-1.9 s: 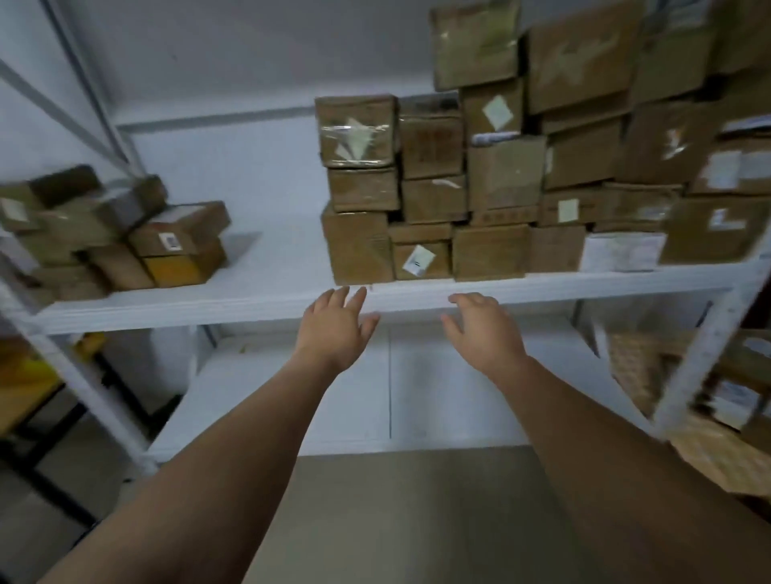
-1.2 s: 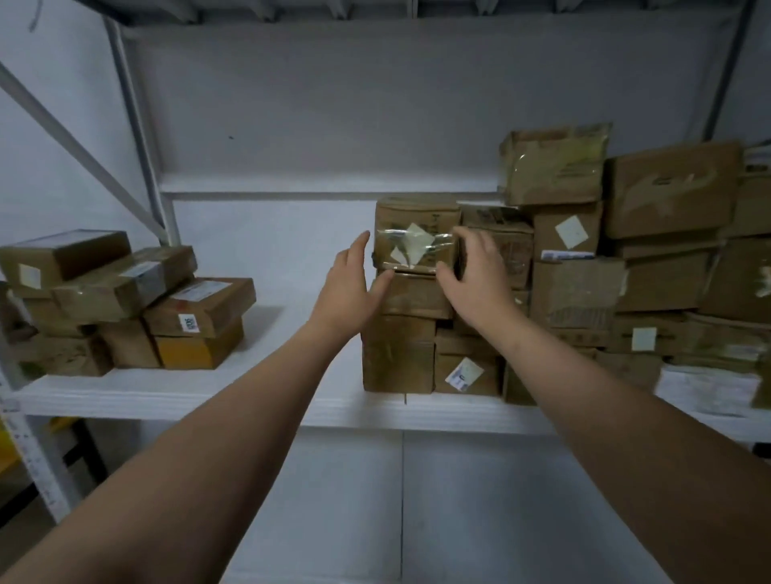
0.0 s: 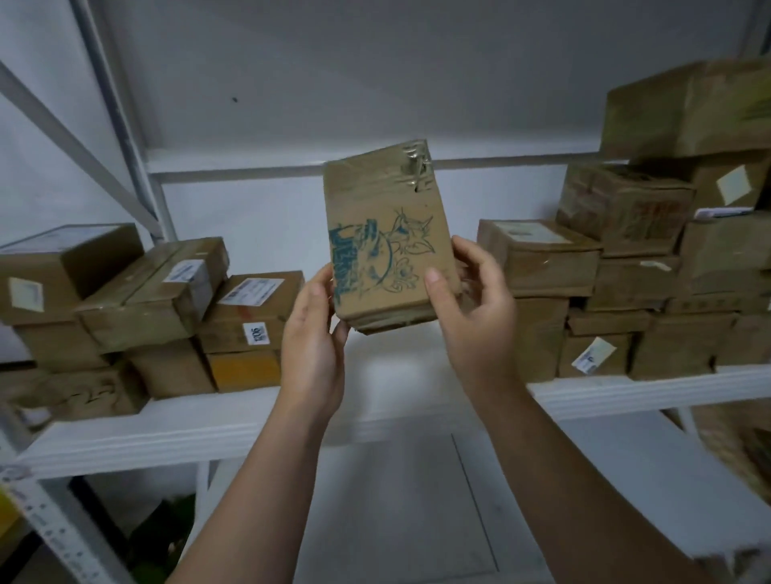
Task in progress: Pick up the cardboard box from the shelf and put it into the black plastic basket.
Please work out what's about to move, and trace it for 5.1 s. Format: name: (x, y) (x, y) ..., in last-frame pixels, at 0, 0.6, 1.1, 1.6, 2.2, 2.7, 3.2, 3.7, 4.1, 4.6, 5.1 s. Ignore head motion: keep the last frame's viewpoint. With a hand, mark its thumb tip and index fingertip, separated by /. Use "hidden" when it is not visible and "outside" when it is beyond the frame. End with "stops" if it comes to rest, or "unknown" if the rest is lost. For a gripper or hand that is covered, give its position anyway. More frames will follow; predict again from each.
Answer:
taped cardboard box labeled 220 / 3-2-2: (388, 236) (369, 303) (350, 319) (375, 323) (382, 332) (514, 415) outside outside outside hidden hidden
left hand: (328, 281)/(342, 260) (328, 349)/(333, 323) (349, 360)/(319, 329) (321, 357)/(323, 326) (356, 361)/(339, 338) (482, 449)/(468, 404) outside outside outside unknown
right hand: (430, 272)/(451, 238) (386, 340)/(404, 312) (416, 340)/(415, 326) (418, 351)/(425, 320) (423, 357)/(424, 334) (546, 457)/(552, 419) outside unknown

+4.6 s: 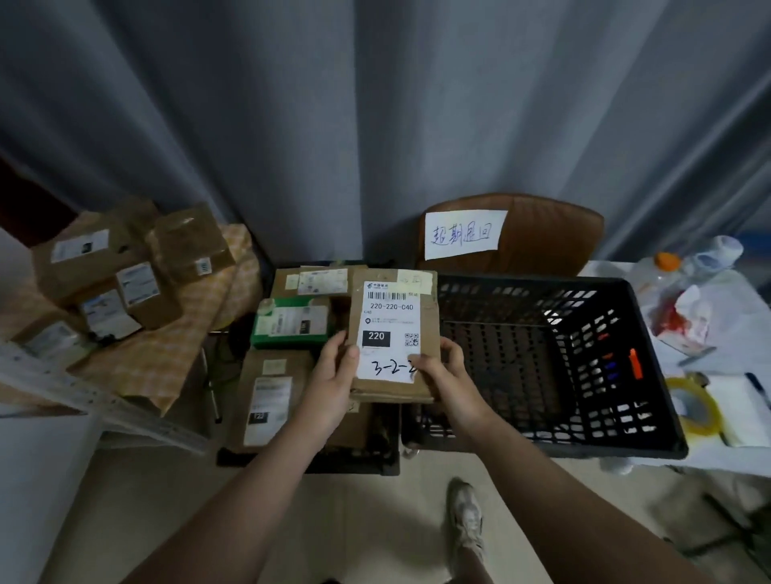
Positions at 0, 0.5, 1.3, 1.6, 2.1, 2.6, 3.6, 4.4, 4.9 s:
taped cardboard box labeled 220 / 3-2-2: (393, 335) (473, 326) (438, 344) (438, 346) (452, 338) (452, 338) hidden hidden hidden
left hand: (355, 343)/(348, 326) (444, 335)/(429, 321) (417, 328)/(409, 317) (417, 329)/(406, 318) (415, 361)/(396, 346) (385, 452)/(344, 432) unknown
right hand: (409, 354)/(427, 338) (482, 333)/(500, 323) (451, 355)/(462, 355) (449, 356)/(465, 353) (461, 348)/(460, 336) (421, 386)/(406, 358) unknown

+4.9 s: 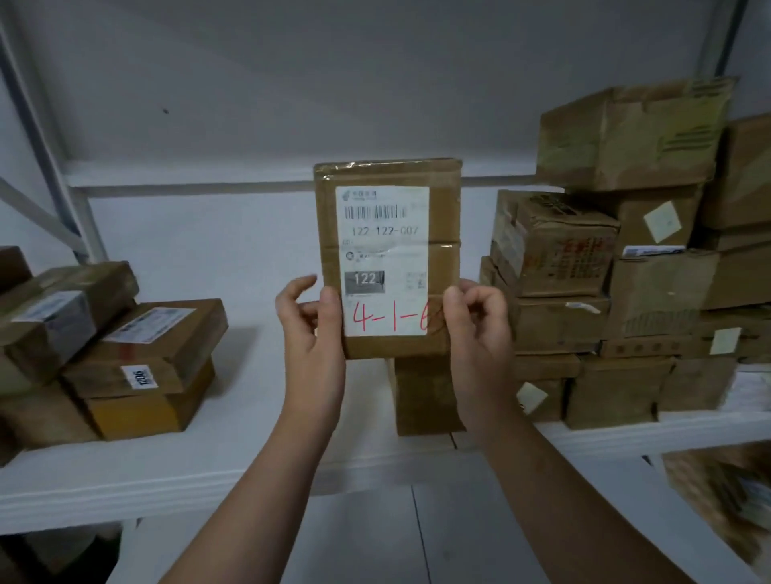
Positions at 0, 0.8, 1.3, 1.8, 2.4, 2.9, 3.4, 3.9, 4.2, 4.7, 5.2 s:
flat cardboard box labeled 122 / 4-1-6: (389, 258) (261, 337) (264, 393) (253, 383) (231, 381) stops
cardboard box labeled 150 / 2-2: (422, 395) (422, 395) (422, 395) (422, 395) (422, 395) (432, 356) (380, 350) (367, 385) (377, 397) (385, 425) outside
left hand: (329, 287)/(327, 277) (181, 358)/(197, 335) (249, 467)/(259, 407) (221, 443)/(233, 401) (261, 417)/(265, 372) (434, 353)/(424, 320) (312, 372)/(329, 379) (254, 397)/(319, 363) (275, 401)/(336, 368) (307, 439)/(319, 380) outside/(421, 553)
right hand: (445, 291)/(449, 302) (293, 363)/(318, 314) (280, 387)/(300, 376) (265, 411)/(268, 382) (315, 411)/(316, 378) (475, 359)/(494, 320) (421, 355)/(412, 351) (428, 414)/(432, 367) (451, 432)/(455, 370) (455, 445)/(458, 392) outside

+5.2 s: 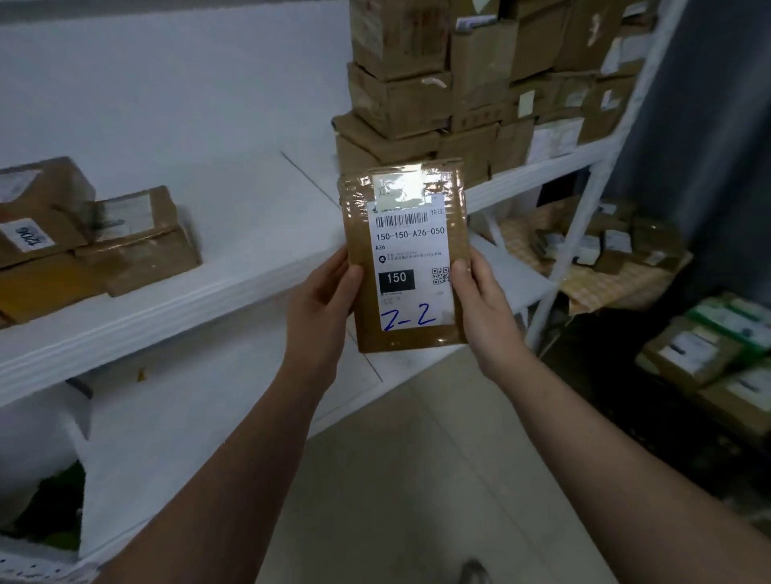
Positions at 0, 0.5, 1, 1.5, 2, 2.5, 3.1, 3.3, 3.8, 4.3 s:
cardboard box labeled 150 / 2-2: (406, 256) outside outside outside outside outside outside outside outside hidden
left hand: (356, 268)/(358, 241) (707, 381)/(730, 340) outside outside outside outside outside outside outside (760, 273)/(717, 247)
right hand: (454, 259)/(448, 235) outside outside outside outside outside outside outside outside outside/(766, 250)

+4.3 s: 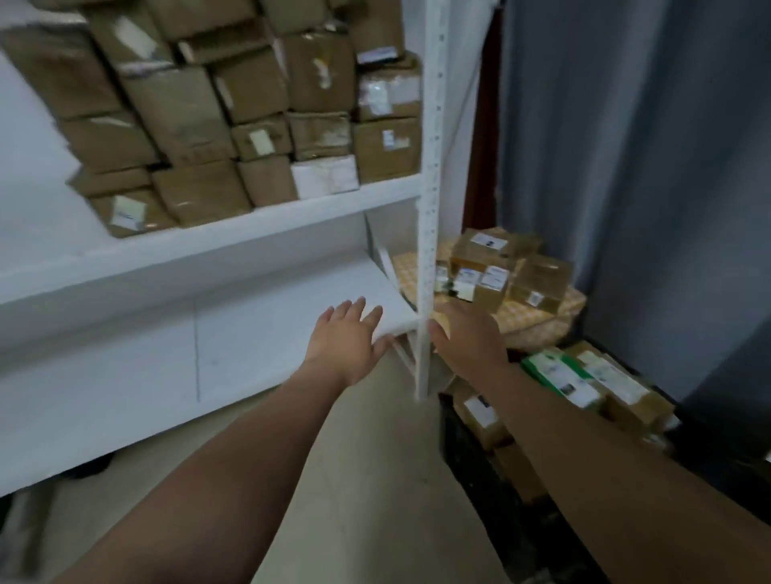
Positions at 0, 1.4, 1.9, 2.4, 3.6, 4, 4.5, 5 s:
left hand: (390, 330)/(380, 299) outside outside outside outside outside outside outside
right hand: (431, 316)/(437, 306) outside outside outside outside outside outside outside

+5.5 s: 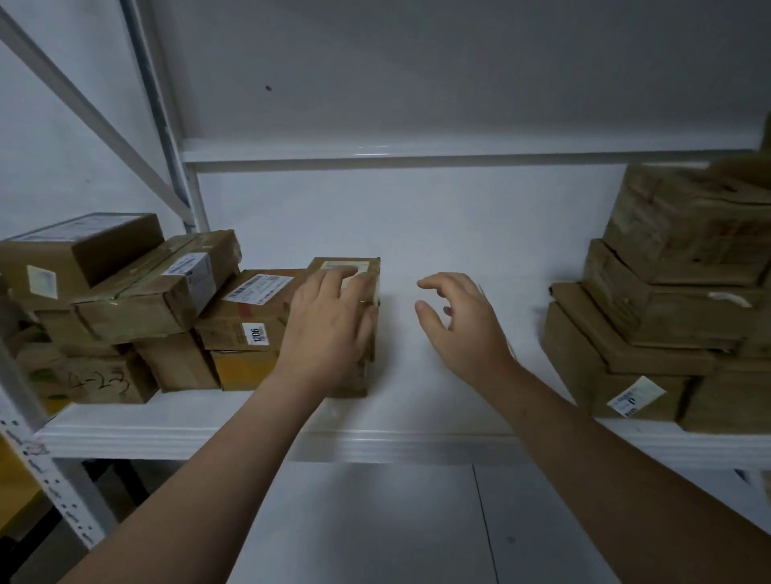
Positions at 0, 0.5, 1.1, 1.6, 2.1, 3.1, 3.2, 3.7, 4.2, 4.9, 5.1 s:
red-printed cardboard box labeled 4-3-11: (692, 224) (692, 224) (671, 216) (605, 218) (648, 261) (612, 377) (611, 350) (613, 319) (555, 313) (290, 231) (262, 241)
left hand: (369, 305)/(362, 279) (626, 284)/(623, 232) (744, 240)/(708, 184) (699, 249)/(594, 240) (586, 292)/(604, 269) (711, 363)/(695, 255) (686, 313)/(620, 226) (624, 359)/(652, 305) (574, 342)/(557, 279) (261, 303)/(248, 229) (238, 289)/(218, 200)
right hand: (422, 300)/(419, 283) (734, 283)/(722, 263) outside outside (753, 315)/(701, 253) (712, 416)/(702, 295) (720, 379)/(708, 285) (759, 331)/(703, 281) (622, 367)/(647, 276) (293, 203)/(301, 223) (278, 199)/(267, 229)

